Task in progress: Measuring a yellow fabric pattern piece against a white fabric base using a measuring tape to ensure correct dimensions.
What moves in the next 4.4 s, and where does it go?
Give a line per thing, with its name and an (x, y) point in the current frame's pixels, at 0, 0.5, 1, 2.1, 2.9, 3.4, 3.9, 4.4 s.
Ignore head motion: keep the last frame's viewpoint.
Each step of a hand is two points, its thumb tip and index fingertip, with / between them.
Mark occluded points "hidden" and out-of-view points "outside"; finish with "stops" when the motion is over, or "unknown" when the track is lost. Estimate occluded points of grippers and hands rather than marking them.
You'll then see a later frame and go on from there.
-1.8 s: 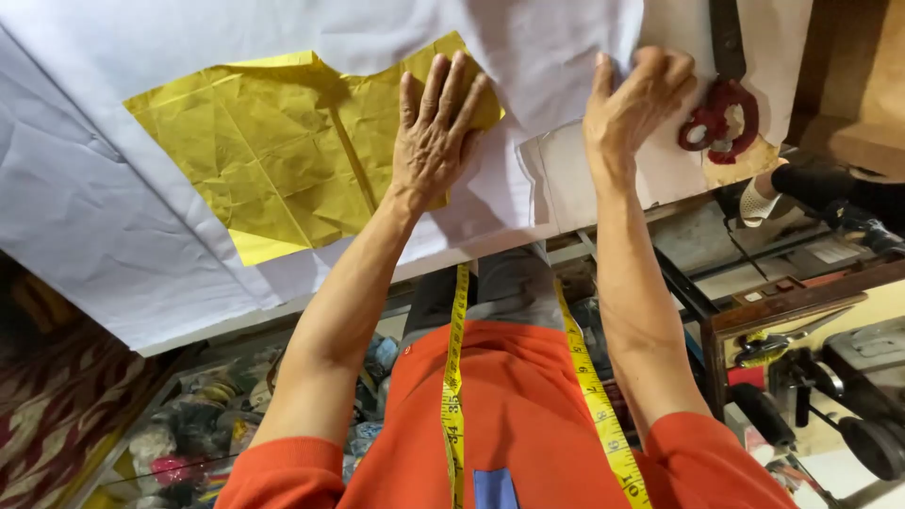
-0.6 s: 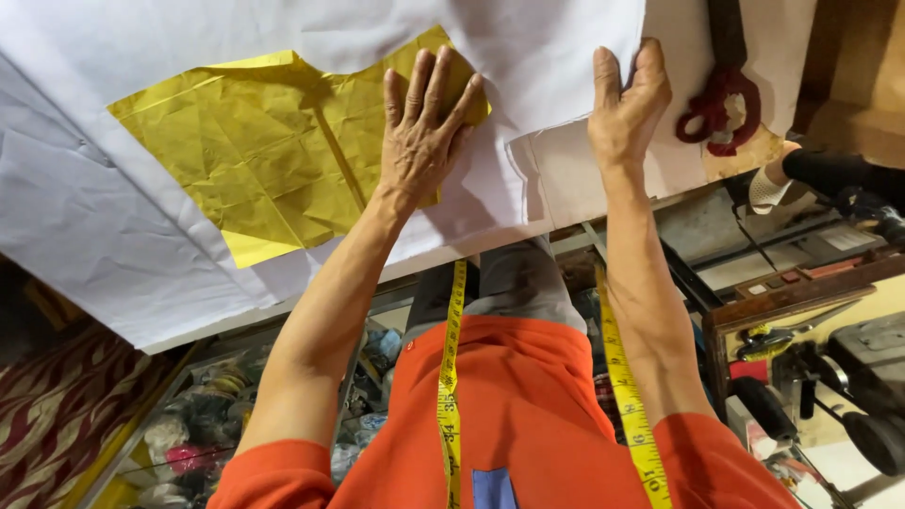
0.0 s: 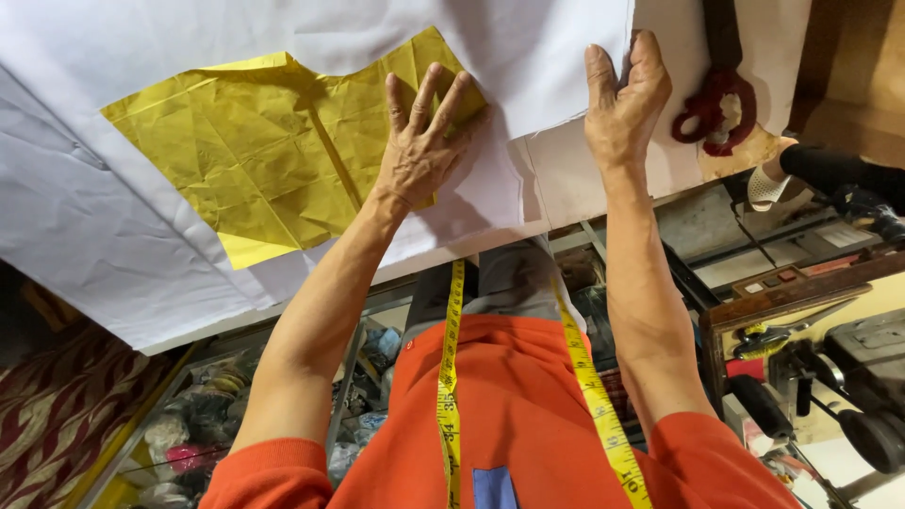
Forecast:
white fabric: (269, 127) (275, 128) (277, 134) (255, 179) (264, 175) (276, 180) (260, 186) (324, 245)
left hand: (451, 134)/(495, 107) (470, 128)/(483, 97) (459, 132)/(471, 128) (314, 169)/(277, 129) (246, 216)/(205, 207) (256, 263)/(247, 276) (250, 267)/(233, 275) (282, 262)/(271, 281)
right hand: (596, 42)/(617, 71) (594, 48)/(613, 79) (415, 164)/(416, 165) (456, 178)/(465, 101) (449, 175)/(453, 101) (444, 180)/(453, 101) (446, 181)/(457, 101) (496, 151)/(474, 102)

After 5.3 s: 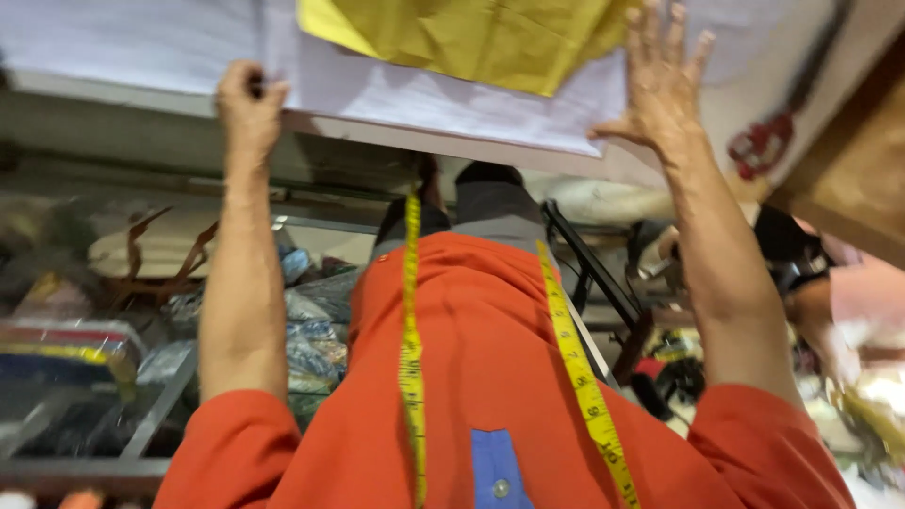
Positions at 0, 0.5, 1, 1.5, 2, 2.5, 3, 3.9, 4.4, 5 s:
white fabric: (353, 85) (352, 66) (373, 69) (358, 63) (320, 29) (298, 7) outside outside outside outside
left hand: (286, 86)/(268, 75) (274, 85)/(258, 87) (313, 21)/(314, 43) (316, 26)/(311, 50) (315, 28)/(306, 54) (315, 26)/(310, 50) (309, 31)/(304, 54) stops
right hand: (591, 138)/(635, 13) (588, 134)/(635, 10) (587, 136)/(635, 9) (586, 136)/(636, 6) (595, 114)/(637, 2) (620, 75)/(639, 3) (625, 77)/(640, 3) (639, 67)/(643, 10) (641, 65)/(650, 8) (648, 63)/(652, 9)

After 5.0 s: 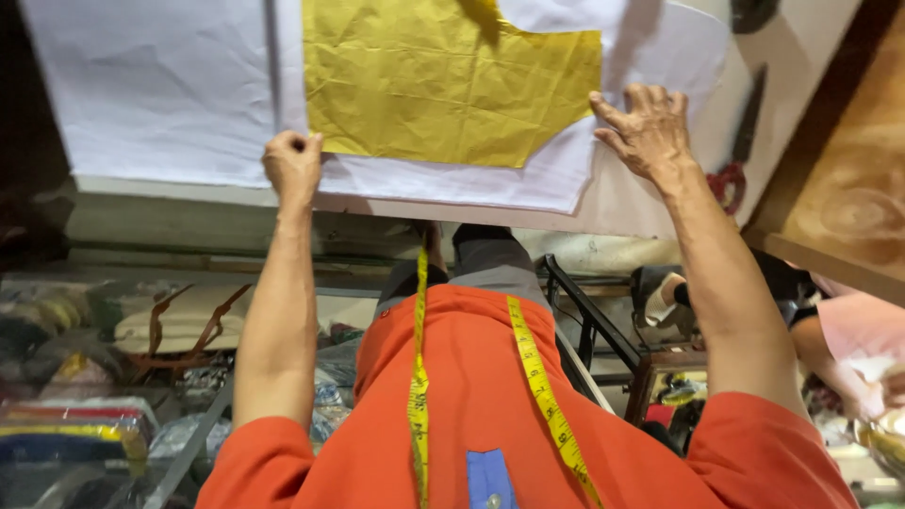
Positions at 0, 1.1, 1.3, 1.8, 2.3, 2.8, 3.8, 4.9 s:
white fabric: (297, 85) (367, 81) (377, 82) (357, 86) (438, 47) (375, 65) (375, 65) (276, 65)
yellow measuring tape: (546, 400) (546, 400) (546, 400) (546, 400) (546, 400) (546, 400) (546, 400) (699, 505)
round dark metal weight: (754, 11) (754, 11) (754, 11) (751, 5) outside outside (557, 68) (557, 68)
left hand: (318, 134)/(312, 148) (567, 138)/(599, 99) (570, 134)/(604, 99) (518, 131)/(541, 107) (568, 137)/(599, 101) (568, 139)/(587, 90) (524, 97)/(533, 64) (261, 205)/(237, 176)
right hand: (598, 136)/(595, 95) (646, 92)/(679, 68) (660, 89)/(698, 98) (547, 112)/(554, 111) (728, 76)/(748, 69) outside (569, 84)/(603, 67) (766, 354)/(756, 320)

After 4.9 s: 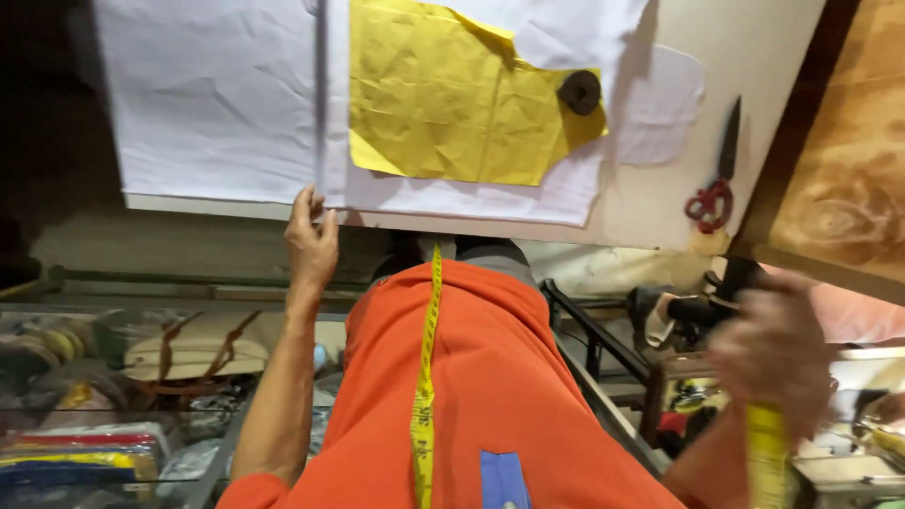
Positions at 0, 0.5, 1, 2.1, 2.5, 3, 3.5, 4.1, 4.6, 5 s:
white fabric: (339, 92) (378, 124) stops
yellow measuring tape: (765, 431) (616, 386) (504, 351) (649, 200) (667, 171) (658, 137) (663, 128) (680, 126) (661, 101) (675, 97)
left hand: (327, 210)/(306, 185) (235, 195)/(231, 174) (468, 214)/(474, 205) (366, 95)/(376, 104) (362, 62)/(367, 65) (345, 43)/(347, 56) (332, 38)/(331, 41) (323, 42)/(320, 47) (315, 48)/(313, 47) (328, 37)/(329, 37)

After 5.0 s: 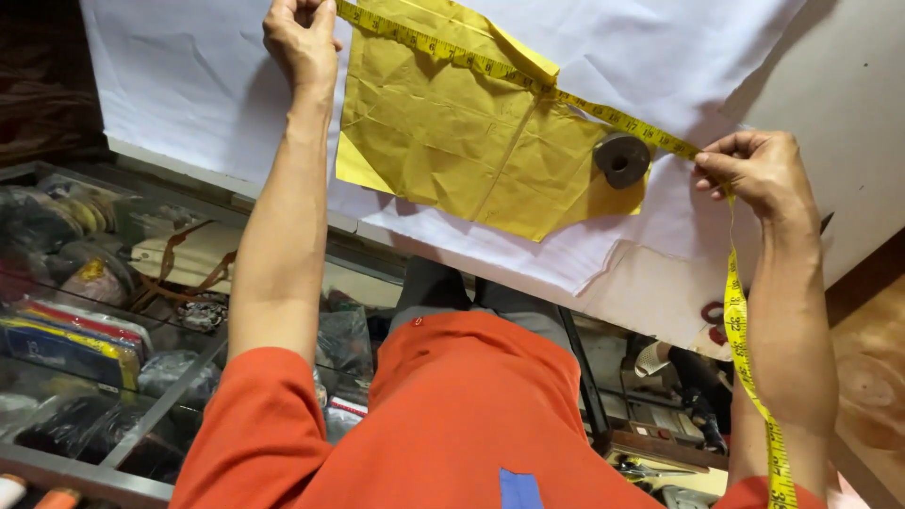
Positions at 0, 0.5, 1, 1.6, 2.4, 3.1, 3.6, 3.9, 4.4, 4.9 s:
yellow measuring tape: (730, 205) (726, 204) (724, 224) (738, 225) (742, 226) (740, 227) (740, 225) (739, 241) (747, 232) (745, 219)
right hand: (696, 161)/(701, 160) (696, 160)/(701, 160) (696, 160)/(703, 166) (708, 169)/(709, 166) (720, 177)/(710, 167) stops

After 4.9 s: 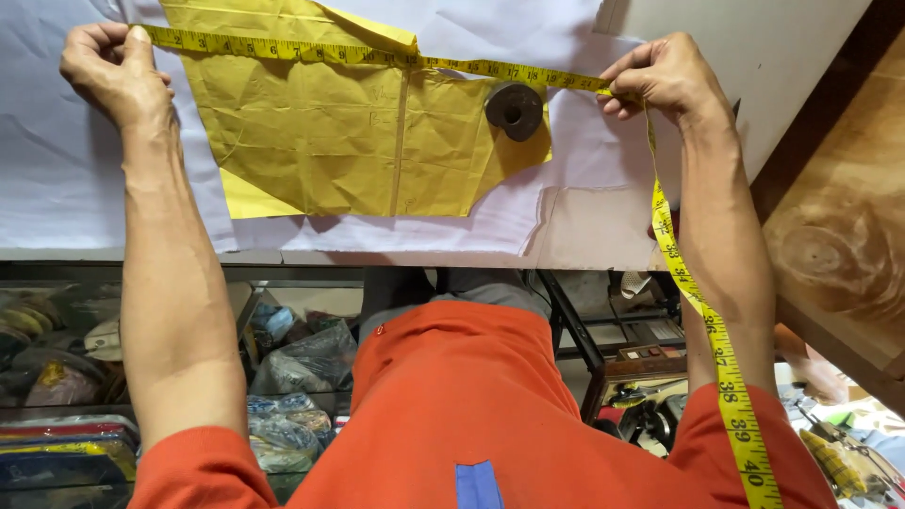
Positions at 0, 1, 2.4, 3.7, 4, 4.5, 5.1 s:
yellow measuring tape: (651, 134) (652, 134) (647, 128) (655, 68) (629, 101) stops
round dark metal weight: (513, 110) (513, 110) (513, 110) (513, 110) (505, 105) (598, 33) outside
left hand: (135, 33)/(127, 31) (137, 37)/(130, 36) (129, 35)/(121, 35) (184, 216)/(162, 207) (281, 210)/(260, 214) (286, 218)/(278, 221) (292, 239)/(276, 233)
right hand: (614, 93)/(603, 86) (614, 90)/(605, 84) (614, 87)/(604, 81) (659, 86)/(682, 69) (497, 141)/(503, 60) (581, 42)/(600, 10) (645, 21)/outside

